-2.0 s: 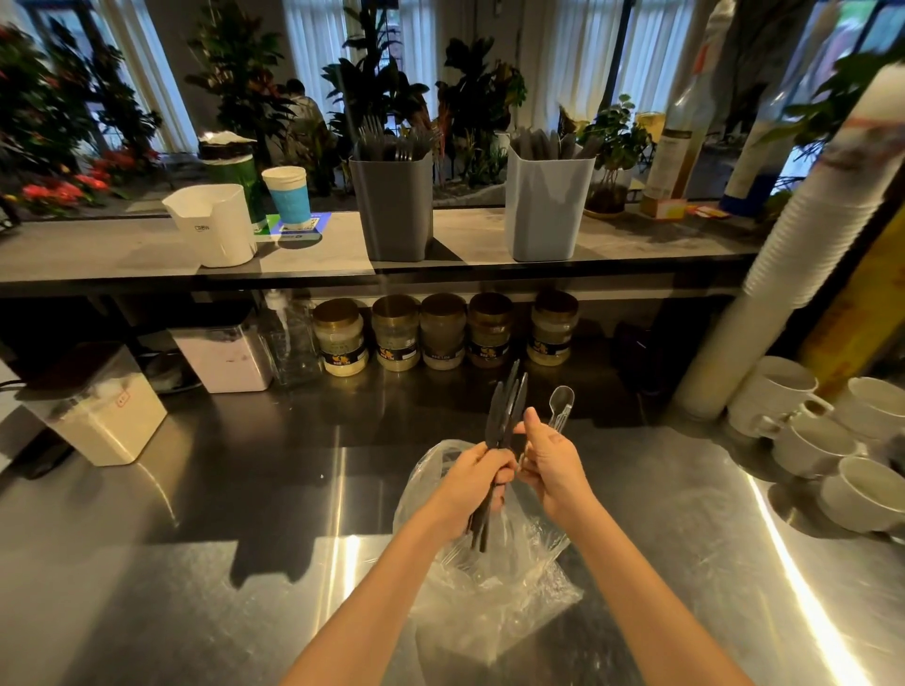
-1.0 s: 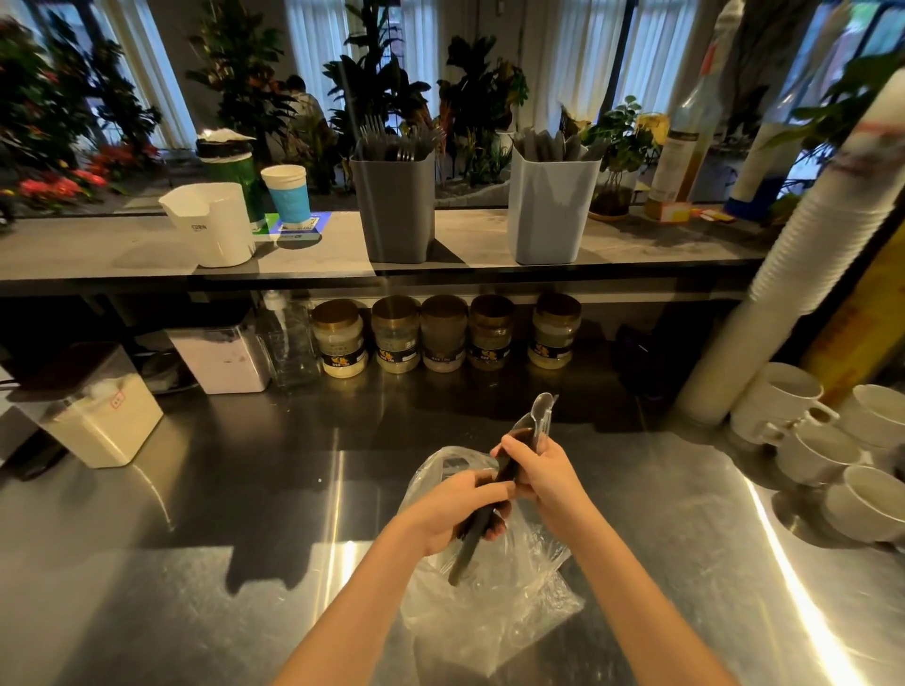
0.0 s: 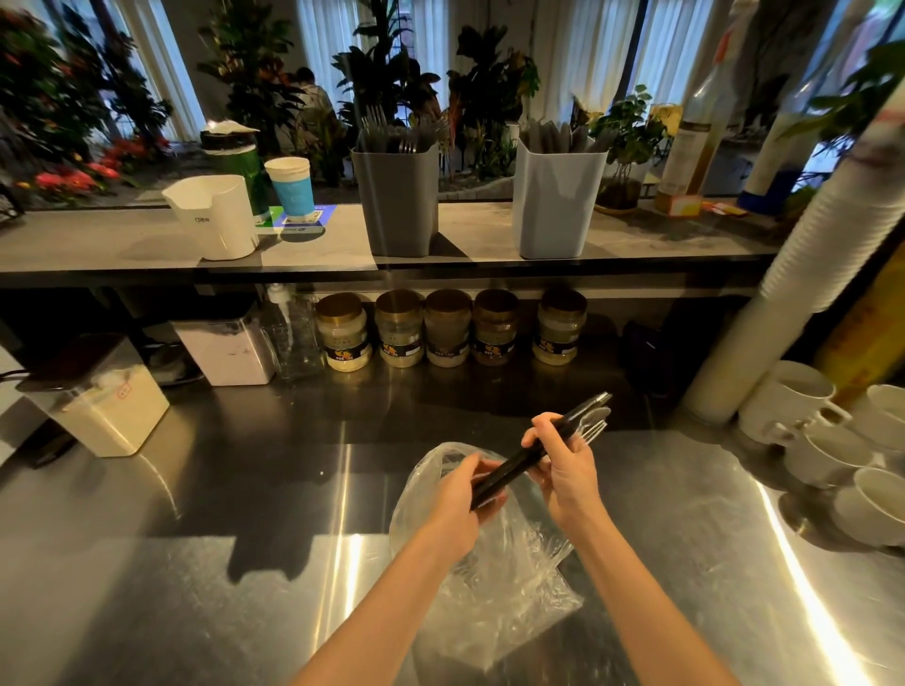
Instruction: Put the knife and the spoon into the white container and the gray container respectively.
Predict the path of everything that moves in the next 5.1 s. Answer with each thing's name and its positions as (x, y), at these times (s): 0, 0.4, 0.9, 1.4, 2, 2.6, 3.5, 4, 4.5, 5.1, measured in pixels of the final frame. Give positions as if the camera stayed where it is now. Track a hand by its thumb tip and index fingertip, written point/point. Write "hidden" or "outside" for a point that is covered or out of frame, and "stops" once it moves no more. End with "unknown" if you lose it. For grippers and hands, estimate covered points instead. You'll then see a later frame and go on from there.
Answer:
bundle of black plastic knives: (534, 453) (534, 434) (549, 386) (552, 339) (575, 209) (599, 136) (569, 77) (583, 114) (572, 145) hidden
clear plastic spoon: (591, 423) (558, 408) (575, 376) (564, 321) (600, 179) (642, 91) (593, 67) (618, 68) (645, 68) (598, 137)
clear plastic spoon: (594, 433) (569, 419) (588, 395) (583, 327) (622, 190) (656, 104) hidden hidden hidden (622, 126)
left hand: (484, 459)/(497, 472) (503, 447)/(528, 487) (530, 434)/(534, 460) (527, 320)/(539, 337) (588, 185)/(592, 193) (615, 95)/(619, 109) (586, 72)/(579, 80) (583, 134)/(572, 141) (587, 114)/(581, 122) (605, 105)/(607, 107)
right hand: (532, 420)/(532, 424) (520, 413)/(509, 438) (531, 389)/(517, 394) (539, 342)/(533, 354) (566, 209)/(556, 227) (598, 122)/(588, 140) (562, 108)/(564, 115) (610, 104)/(599, 98) (624, 117)/(615, 103) (599, 139)/(583, 157)

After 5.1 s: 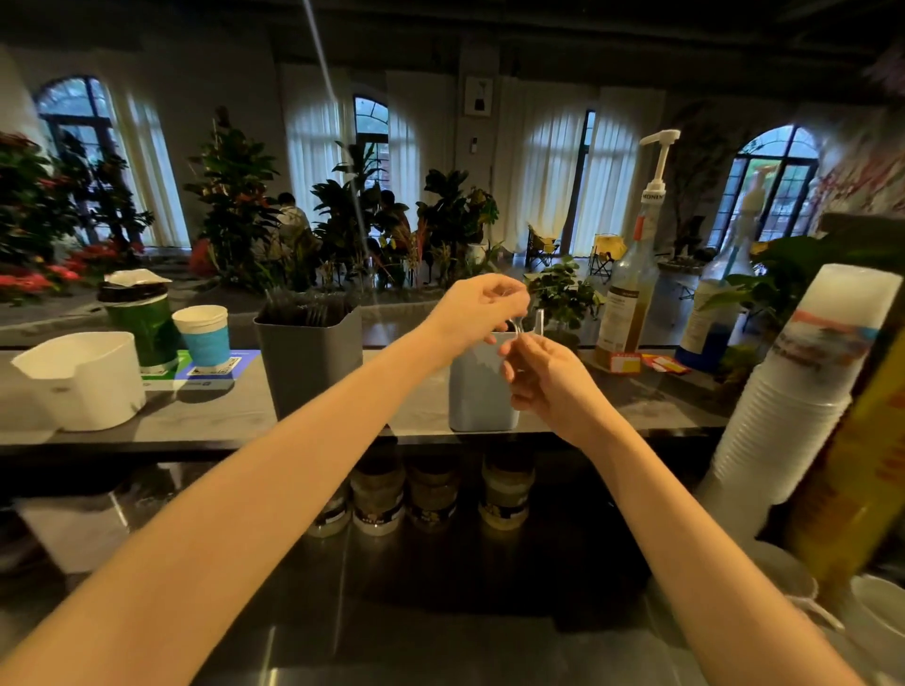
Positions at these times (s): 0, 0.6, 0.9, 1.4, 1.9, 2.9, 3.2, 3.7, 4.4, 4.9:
clear plastic spoon: (515, 331) (513, 560) (499, 648) outside outside outside hidden hidden hidden hidden
clear plastic spoon: (539, 322) (440, 503) (441, 598) (414, 629) outside hidden hidden hidden hidden hidden
left hand: (520, 298)/(524, 296) (423, 531)/(417, 523) (426, 637)/(436, 605) (417, 665)/(431, 677) outside (308, 657)/(317, 657) (189, 555)/(216, 555) outside/(11, 321) (76, 343)/(71, 334) (82, 373)/(94, 375)
right hand: (517, 332)/(498, 353) (524, 523)/(502, 516) (482, 619)/(476, 597) (509, 661)/(493, 651) outside (297, 680)/outside (179, 573)/(163, 617) outside/(4, 353) (108, 332)/(116, 325) (106, 364)/(116, 366)

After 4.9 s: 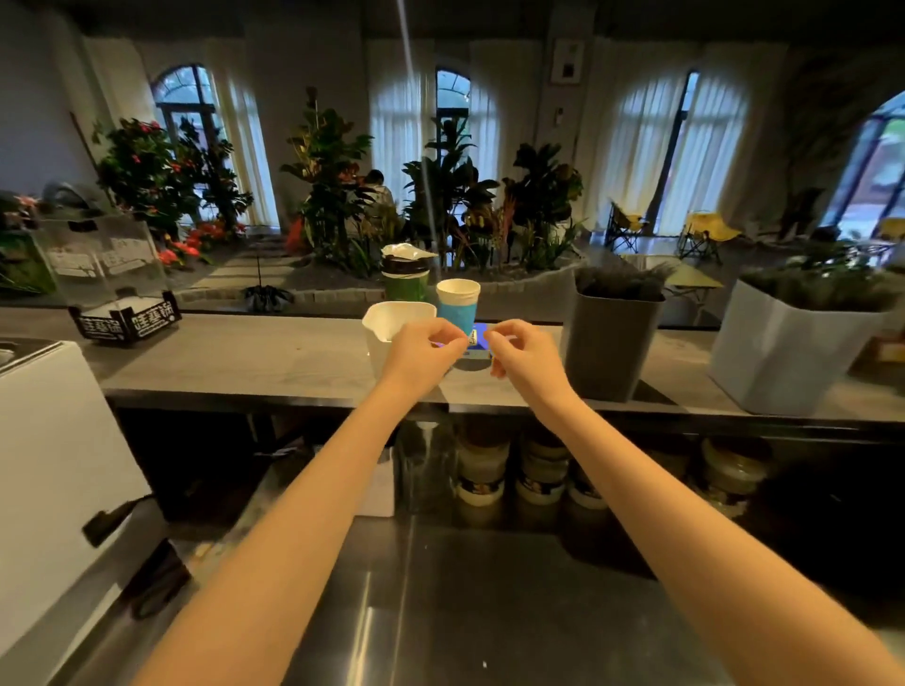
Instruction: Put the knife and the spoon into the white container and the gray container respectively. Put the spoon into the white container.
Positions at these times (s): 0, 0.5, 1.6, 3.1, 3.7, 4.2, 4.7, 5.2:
left hand: (462, 339)/(462, 341) (783, 653)/(797, 663) outside outside outside outside outside outside
right hand: (487, 331)/(483, 333) (789, 656)/(780, 663) outside outside outside outside outside outside

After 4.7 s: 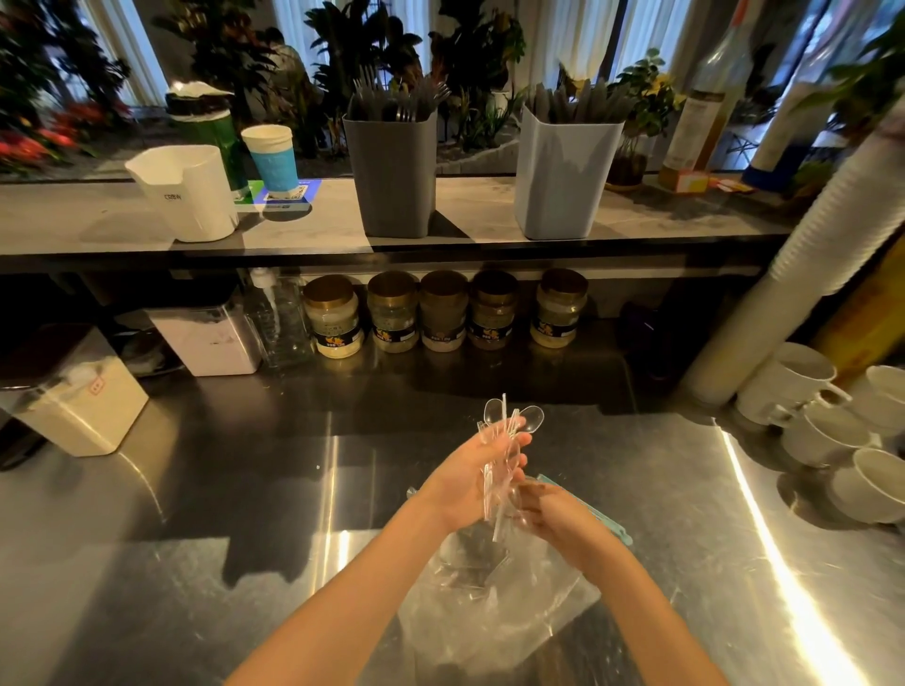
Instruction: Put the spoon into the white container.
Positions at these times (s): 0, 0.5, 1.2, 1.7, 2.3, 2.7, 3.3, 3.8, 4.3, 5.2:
bunch of clear plastic spoons: (502, 455) (508, 468) (493, 474) (487, 476) (502, 471) (543, 464) (578, 460) (583, 459) (524, 494) (532, 459)
left hand: (511, 439)/(526, 428) (512, 467)/(532, 447) (494, 455)/(502, 448) (486, 454)/(493, 449) (490, 457)/(497, 460) (479, 458)/(486, 466) (507, 479)/(500, 487) (520, 492)/(527, 498) (517, 506)/(517, 500) (525, 481)/(524, 508)
right hand: (511, 488)/(494, 492) (504, 439)/(485, 447) (548, 434)/(525, 419) (488, 487)/(488, 511) (526, 483)/(518, 497) (539, 465)/(538, 491) (563, 445)/(543, 460) (566, 463)/(555, 479) (515, 483)/(514, 534) (514, 457)/(508, 471)

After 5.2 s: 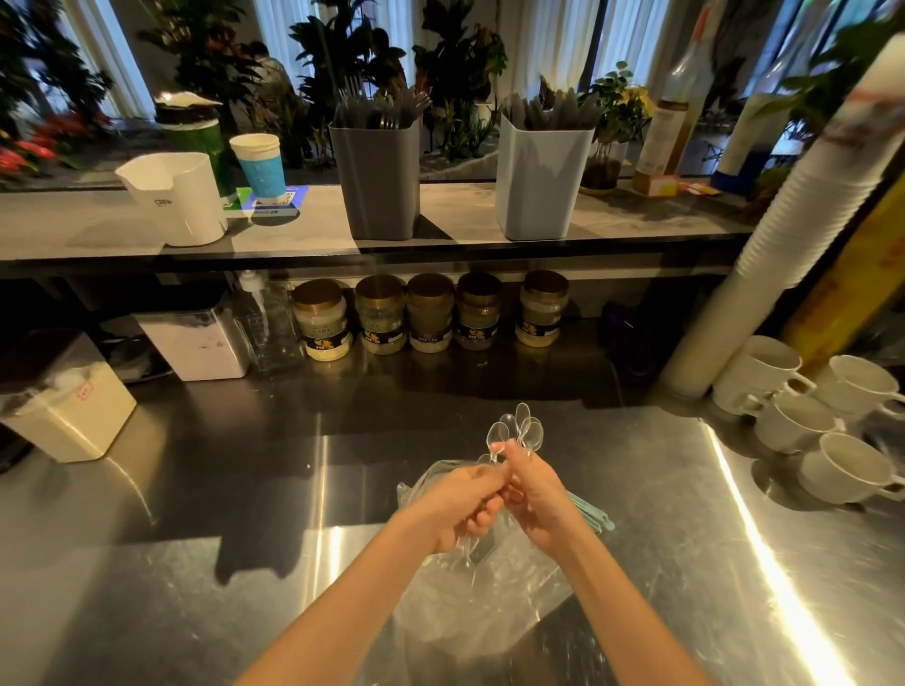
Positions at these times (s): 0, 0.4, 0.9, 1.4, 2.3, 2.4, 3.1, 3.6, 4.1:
bunch of clear plastic spoons: (515, 446) (542, 449) (549, 450) (518, 459) (546, 437) (548, 437) (550, 442) (537, 448) (555, 455)
left hand: (509, 466)/(508, 491) (502, 469)/(518, 495) (486, 457)/(495, 470) (455, 429)/(464, 431) (484, 464)/(490, 468) (490, 472)/(500, 464) (485, 438)/(493, 457) (508, 471)/(513, 489) (510, 475)/(520, 473)
right hand: (497, 443)/(492, 458) (533, 447)/(532, 451) (531, 459)/(529, 461) (500, 462)/(495, 487) (525, 438)/(525, 452) (526, 439)/(528, 454) (521, 446)/(534, 467) (508, 454)/(506, 459) (539, 447)/(529, 453)

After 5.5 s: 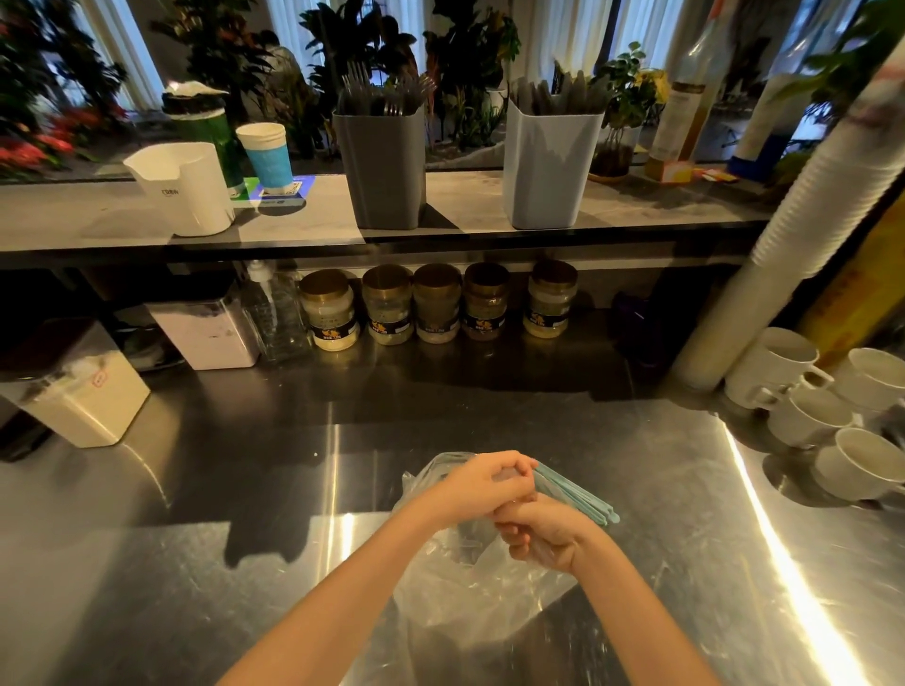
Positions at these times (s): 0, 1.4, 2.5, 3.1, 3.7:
bunch of clear plastic spoons: (537, 537) (549, 565) (544, 501) (541, 516) (553, 477)
small handful of clear plastic spoons: hidden hidden (507, 486) (503, 480) (476, 457)
left hand: (534, 481)/(539, 487) (468, 553)/(471, 532) (495, 475)/(501, 486) (499, 475)/(502, 468) (499, 425)/(503, 441)
right hand: (487, 520)/(488, 515) (521, 578)/(515, 578) (537, 463)/(518, 512) (514, 519)/(488, 519) (523, 465)/(526, 478)

